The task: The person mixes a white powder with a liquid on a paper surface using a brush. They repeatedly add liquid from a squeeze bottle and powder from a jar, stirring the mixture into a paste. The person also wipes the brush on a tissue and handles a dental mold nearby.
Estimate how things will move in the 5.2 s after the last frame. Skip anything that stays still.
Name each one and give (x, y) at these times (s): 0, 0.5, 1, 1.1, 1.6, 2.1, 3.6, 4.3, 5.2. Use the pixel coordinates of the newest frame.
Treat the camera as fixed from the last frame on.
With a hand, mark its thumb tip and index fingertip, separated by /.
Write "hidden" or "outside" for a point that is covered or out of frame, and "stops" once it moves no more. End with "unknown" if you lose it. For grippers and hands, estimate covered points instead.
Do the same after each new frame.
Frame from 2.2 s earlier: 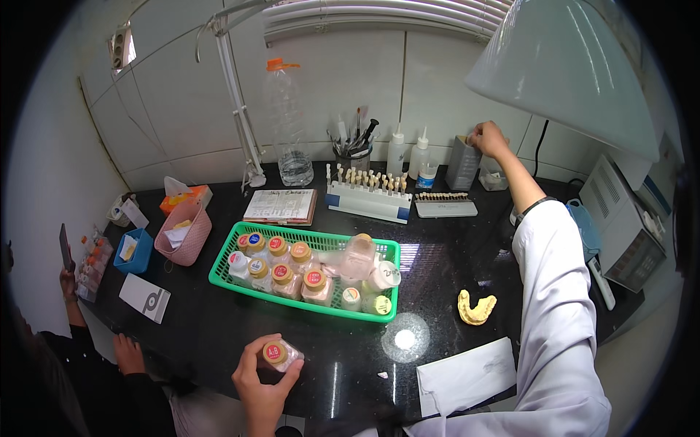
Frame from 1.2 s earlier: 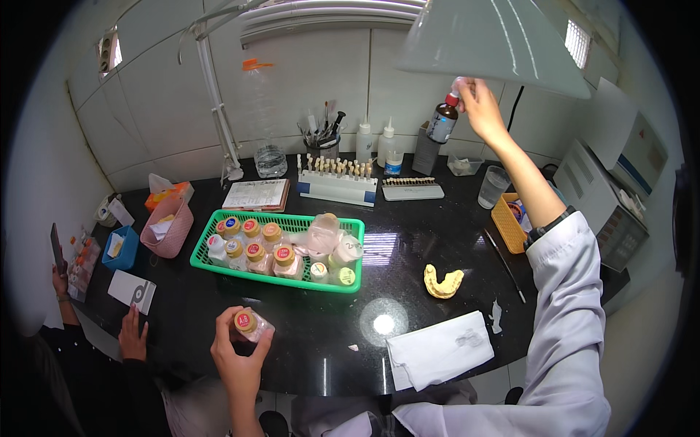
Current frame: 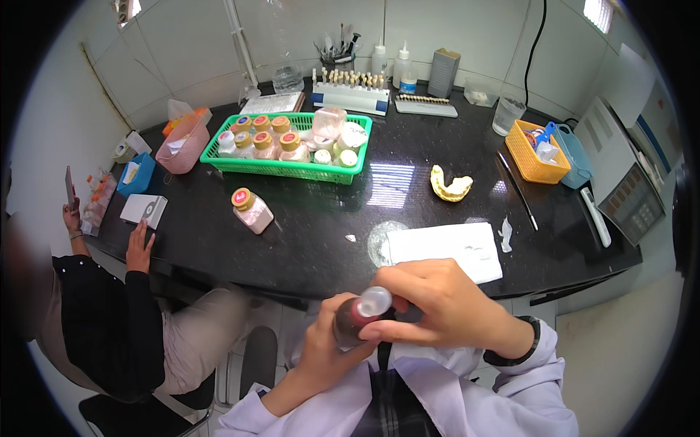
brown glass bottle: (350, 324) (355, 338) (370, 337) (360, 321) (359, 331) (354, 327) (356, 327) (355, 323) (359, 345)
plastic dropper with red cap: (366, 309) (384, 327) (383, 326) (376, 307) (375, 326) (353, 312) (425, 294) (442, 268) (417, 213)
left hand: (381, 342)/(357, 297) (382, 360)/(385, 323) (393, 361)/(396, 335) (388, 338)/(380, 309) (383, 336)/(367, 310) (379, 336)/(362, 304) (374, 328)/(361, 309) (374, 324)/(356, 304) (378, 332)/(358, 315)
right hand: (366, 338)/(383, 303) (354, 332)/(377, 324) (413, 294)/(410, 276) (432, 269)/(423, 248) (416, 334)/(372, 279) (350, 318)/(346, 305) (443, 283)/(445, 280) (467, 243)/(451, 251) (430, 192)/(425, 201)

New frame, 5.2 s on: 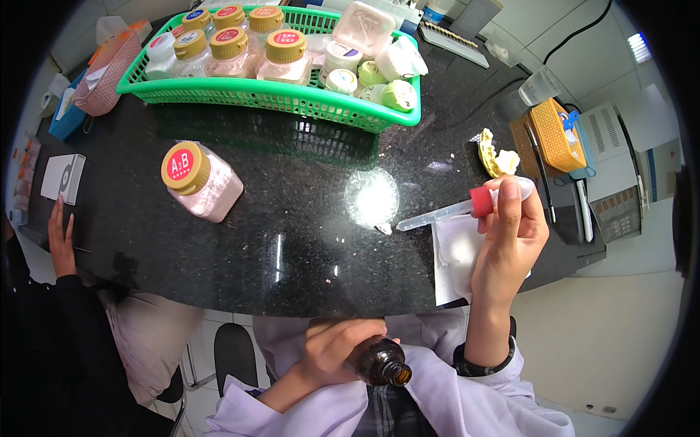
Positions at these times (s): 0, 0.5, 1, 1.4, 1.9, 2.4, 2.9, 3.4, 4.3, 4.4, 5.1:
brown glass bottle: (380, 362) (380, 361) (380, 361) (379, 362) (375, 354) (371, 343) (369, 337) (383, 334) (390, 336) (385, 338) (355, 356)
plastic dropper with red cap: (481, 202) (481, 203) (480, 203) (483, 203) (554, 314) (502, 377) (405, 360) (424, 359) (427, 343) (428, 349) (359, 340)
left hand: (396, 339)/(378, 326) (394, 340)/(378, 326) (394, 340)/(378, 326) (394, 340)/(377, 325) (397, 339)/(376, 324) (390, 331)/(375, 317) (397, 339)/(383, 314) (400, 344)/(393, 312) (401, 339)/(392, 318) (406, 343)/(395, 320) (399, 360)/(351, 307)
right hand: (512, 183)/(490, 186) (507, 181)/(494, 185) (506, 183)/(494, 183) (516, 184)/(493, 185) (607, 301)/(563, 271) (487, 391)/(518, 337) (405, 364)/(420, 333) (453, 357)/(446, 337) (439, 338)/(449, 321) (442, 348)/(445, 330) (624, 210)/(605, 182)

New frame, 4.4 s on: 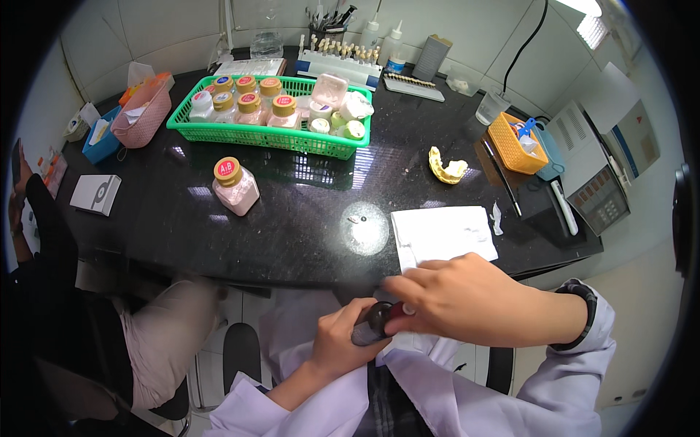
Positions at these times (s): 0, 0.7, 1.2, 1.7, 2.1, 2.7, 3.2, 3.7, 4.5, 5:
brown glass bottle: (372, 323) (333, 306) (291, 215) (286, 211) (287, 223) stops
plastic dropper with red cap: (400, 312) (332, 293) (271, 196) (265, 200) (259, 232) stops
thin black-handled brush: (504, 179) (504, 179) (500, 173) (505, 172) (549, 213) (507, 267) (509, 232) (414, 263) stops
left hand: (393, 330)/(378, 305) (372, 314)/(331, 268) (316, 225)/(274, 196) (308, 221)/(277, 199) (320, 291)/(283, 262) (423, 298)/(427, 270) (434, 339)/(427, 331) (401, 352)/(384, 346) (388, 351)/(385, 339) (391, 346)/(381, 343)
right hand: (414, 314)/(414, 298) (534, 158)/(521, 150) (502, 179)/(506, 169) (509, 183)/(503, 175) (574, 221)/(548, 222) (514, 259)/(498, 266) (504, 238)/(500, 225) (396, 265)/(410, 257) stops

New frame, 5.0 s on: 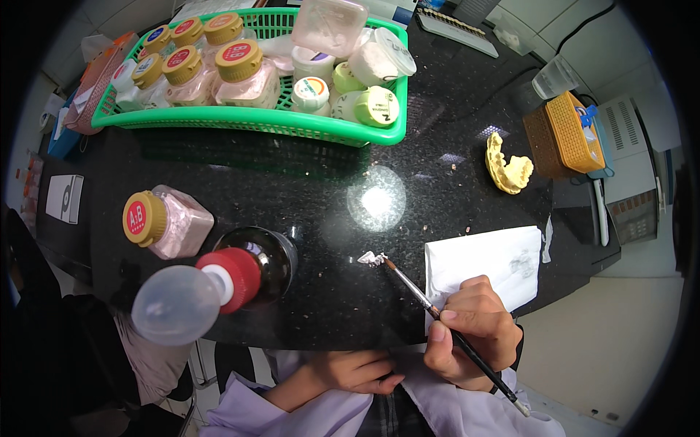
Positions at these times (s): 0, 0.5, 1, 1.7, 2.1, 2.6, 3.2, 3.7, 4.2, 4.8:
right hand: (423, 319)/(443, 318) (415, 320)/(431, 319) (427, 317)/(447, 313) (432, 321)/(448, 315) (422, 321)/(438, 318) (423, 320)/(440, 314) (421, 321)/(439, 316) (419, 311)/(437, 305) (419, 320)/(437, 312) (419, 323)/(438, 317)

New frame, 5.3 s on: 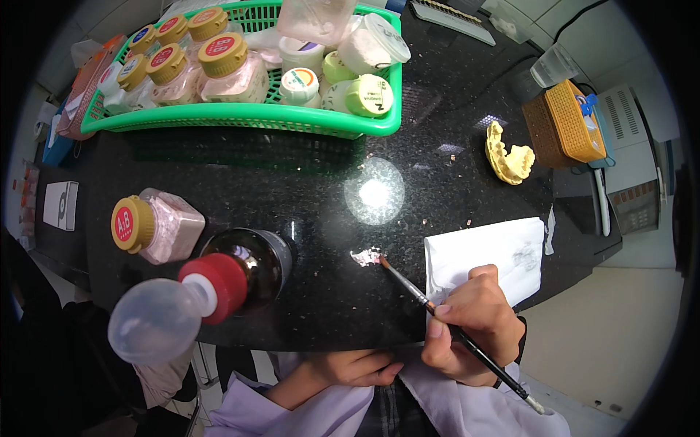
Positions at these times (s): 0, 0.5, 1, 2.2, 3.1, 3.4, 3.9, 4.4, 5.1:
thin black-handled brush: (456, 331) (454, 334) (473, 313) (467, 323) (463, 322) (462, 321) (468, 321) (471, 321) (467, 327)
left hand: (390, 363)/(390, 351) (392, 364)/(391, 352) (396, 360)/(388, 358) (396, 358)/(390, 355) (394, 359)/(387, 358) (395, 358)/(386, 357) (396, 355)/(390, 355) (293, 368)/(269, 328) (228, 336)/(218, 297)
right hand: (421, 317)/(440, 313) (424, 323)/(437, 315) (433, 305)/(458, 296) (438, 318)/(451, 306) (437, 318)/(449, 305) (437, 313)/(447, 302) (430, 315)/(446, 303) (436, 312)/(454, 300) (426, 311)/(444, 305)

